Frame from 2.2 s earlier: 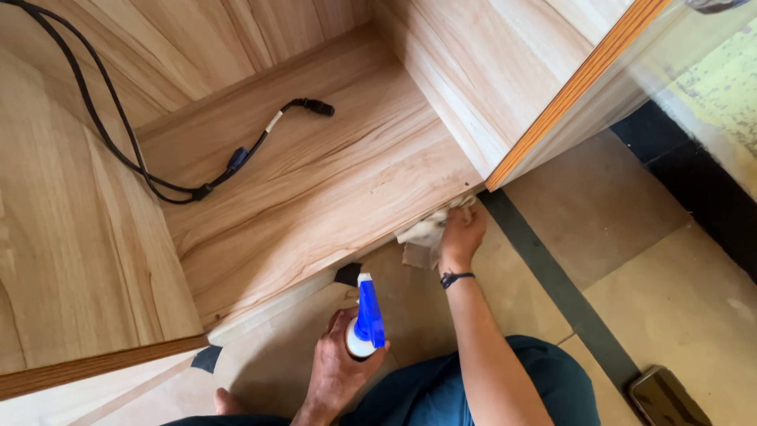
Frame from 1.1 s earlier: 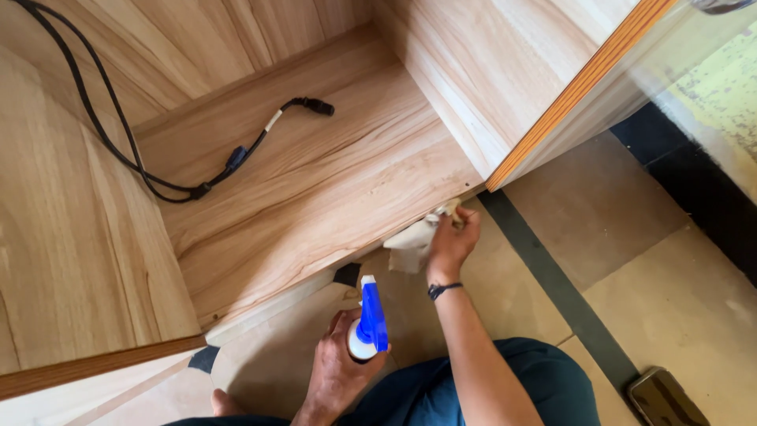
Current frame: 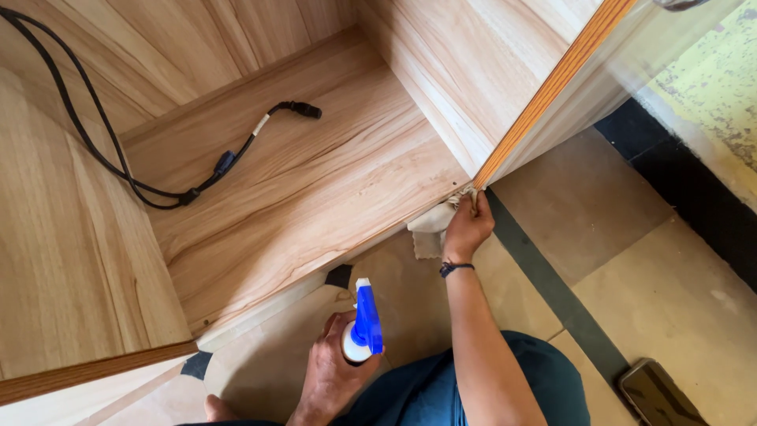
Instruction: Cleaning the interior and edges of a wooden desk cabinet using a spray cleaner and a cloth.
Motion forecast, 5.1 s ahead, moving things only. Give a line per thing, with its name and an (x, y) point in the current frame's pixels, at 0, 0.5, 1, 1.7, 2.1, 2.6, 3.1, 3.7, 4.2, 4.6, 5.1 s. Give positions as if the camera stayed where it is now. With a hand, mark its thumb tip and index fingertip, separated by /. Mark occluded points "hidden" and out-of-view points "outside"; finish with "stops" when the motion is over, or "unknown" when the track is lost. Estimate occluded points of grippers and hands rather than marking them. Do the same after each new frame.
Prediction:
off-white cleaning cloth: (434, 222) (424, 228) (404, 242) (409, 237) (415, 225) (408, 245) (398, 235) (434, 219) (400, 239) (393, 242) (429, 225)
right hand: (467, 197)/(471, 188) (457, 199)/(457, 200) (435, 212)/(437, 209) (443, 202)/(449, 197) (440, 203)/(443, 203) (437, 209)/(437, 210) (424, 214)/(430, 213) (458, 194)/(465, 190) (421, 215)/(423, 214) (413, 224)/(420, 223) (455, 199)/(457, 196)

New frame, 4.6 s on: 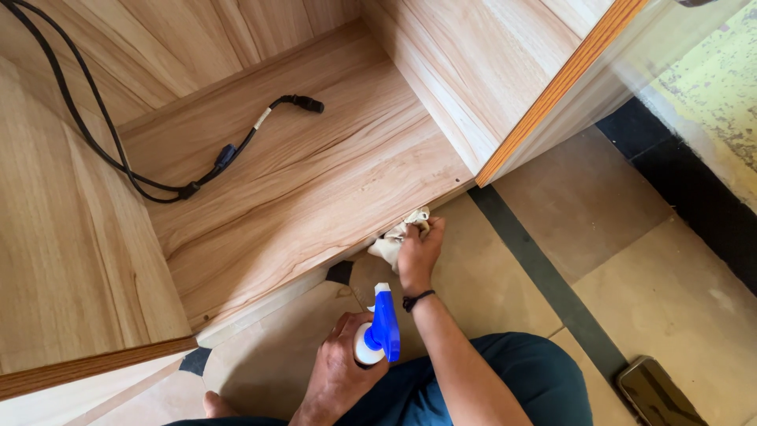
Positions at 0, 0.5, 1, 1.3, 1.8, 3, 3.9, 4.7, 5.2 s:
spray bottle with blue trigger head: (373, 338) (375, 338) (375, 337) (380, 338) (379, 339) (379, 339) (379, 337) (370, 361) (360, 342)
off-white cleaning cloth: (394, 240) (430, 223) (393, 251) (401, 235) (431, 226) (430, 225) (390, 242) (400, 300) (406, 290)
left hand: (382, 354)/(374, 316) (383, 355)/(375, 315) (384, 354)/(377, 315) (387, 355)/(380, 317) (387, 353)/(379, 316) (388, 353)/(380, 317) (388, 350)/(377, 312) (402, 380)/(389, 327) (391, 352)/(361, 306)
right hand: (414, 223)/(421, 221) (456, 198)/(458, 195) (422, 212)/(418, 214) (419, 218)/(427, 217) (463, 193)/(466, 188) (460, 193)/(468, 183) (398, 229)/(404, 224) (411, 278)/(397, 272) (414, 263)/(411, 249)

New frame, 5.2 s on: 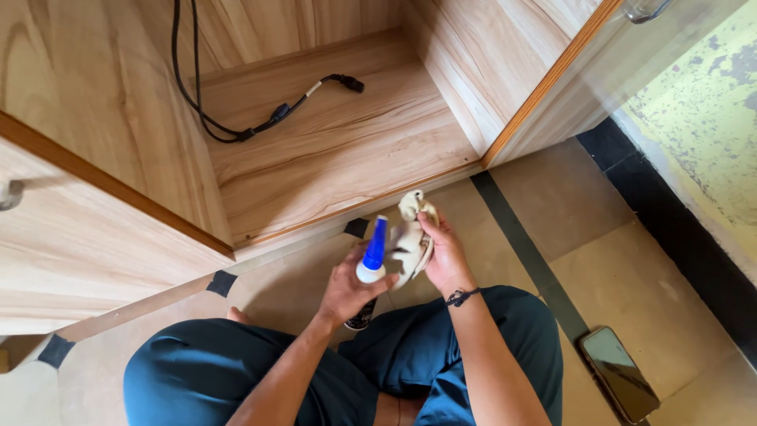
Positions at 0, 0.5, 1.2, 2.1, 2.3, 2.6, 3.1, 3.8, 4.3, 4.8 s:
off-white cleaning cloth: (412, 239) (423, 216) (409, 214) (412, 214) (403, 219) (406, 216) (412, 213) (403, 214) (401, 223) (416, 209)
left hand: (395, 279)/(374, 245) (392, 275)/(372, 252) (391, 272)/(371, 256) (388, 277)/(369, 260) (389, 277)/(369, 254) (392, 277)/(371, 254) (390, 275)/(370, 252) (388, 275)/(369, 254) (388, 276)/(368, 255) (391, 273)/(371, 249)
right hand: (421, 217)/(420, 206) (438, 186)/(446, 186) (427, 193)/(430, 190) (434, 192)/(437, 190) (429, 195)/(434, 191) (431, 194)/(437, 192) (438, 191)/(442, 189) (426, 194)/(428, 194) (426, 199)/(427, 199) (438, 189)/(440, 190)

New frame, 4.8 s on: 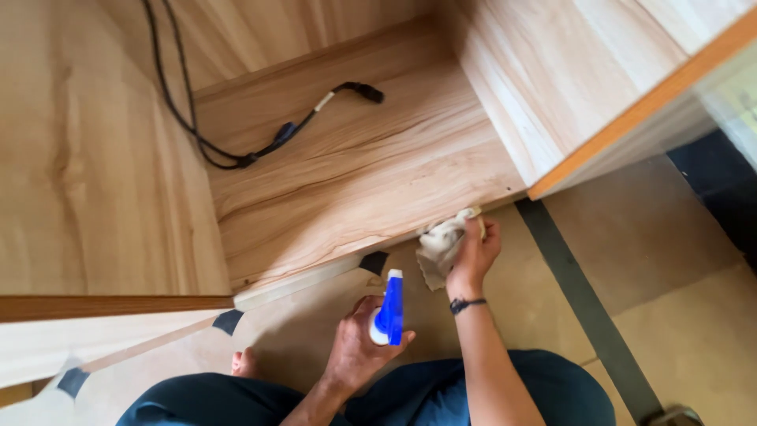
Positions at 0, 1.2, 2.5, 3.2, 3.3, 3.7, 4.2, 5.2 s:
spray bottle with blue trigger head: (386, 323) (377, 342) (371, 310) stops
off-white cleaning cloth: (442, 243) (414, 284) (413, 248) (409, 251) (405, 254) (401, 254) (399, 260) (411, 258)
left hand: (411, 337)/(388, 303) (406, 351)/(381, 300) (399, 320)/(373, 288) stops
right hand: (469, 220)/(471, 220) (423, 256)/(410, 258) (435, 224)/(439, 224) (431, 227)/(436, 228) (426, 229)/(431, 231) (415, 233)/(420, 233) (411, 235)/(417, 236) (445, 227)/(456, 224)

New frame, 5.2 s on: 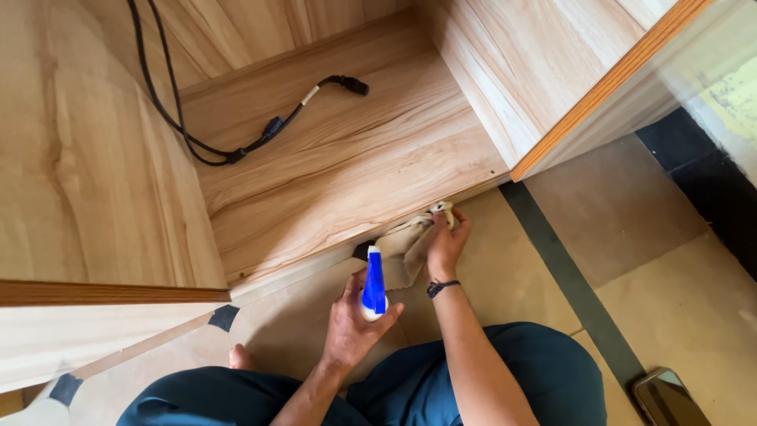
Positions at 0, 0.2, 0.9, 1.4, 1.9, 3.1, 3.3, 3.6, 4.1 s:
spray bottle with blue trigger head: (374, 297) (375, 295) (367, 291) (371, 295) (376, 300) (379, 285) (360, 287) (351, 292) (320, 331)
off-white cleaning cloth: (407, 244) (411, 239) (388, 286) (395, 275) (401, 265) (399, 220) (383, 234) (400, 231) (401, 227)
right hand: (440, 212)/(450, 209) (442, 210)/(443, 207) (395, 257)/(385, 253) unknown

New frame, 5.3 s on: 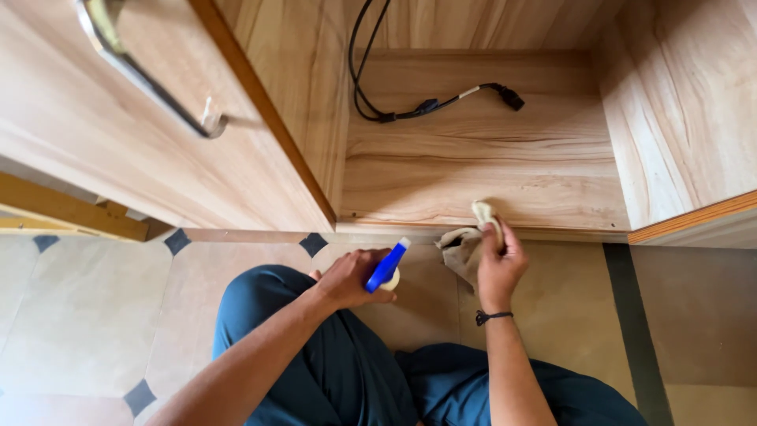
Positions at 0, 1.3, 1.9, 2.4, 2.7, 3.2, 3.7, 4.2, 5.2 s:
spray bottle with blue trigger head: (384, 272) (401, 301) (401, 301) (397, 294) (405, 297) (406, 305) (413, 302) (408, 295) (407, 298)
off-white cleaning cloth: (468, 245) hidden (494, 233) (456, 295) (441, 304) (439, 308) (456, 252) (442, 258) (448, 252)
left hand: (392, 300)/(393, 262) (399, 321)/(380, 306) (411, 318)/(395, 300) (418, 315)/(412, 271) (430, 322)/(427, 295) (427, 331)/(425, 291) (426, 322)/(421, 282) stops
right hand: (483, 226)/(492, 214) (343, 231)/(338, 222) (501, 238)/(493, 221) (507, 273)/(508, 258) (467, 264)/(461, 255) (451, 266)/(434, 267) (490, 234)/(497, 235) (474, 238)/(479, 241) (463, 240)/(473, 239)

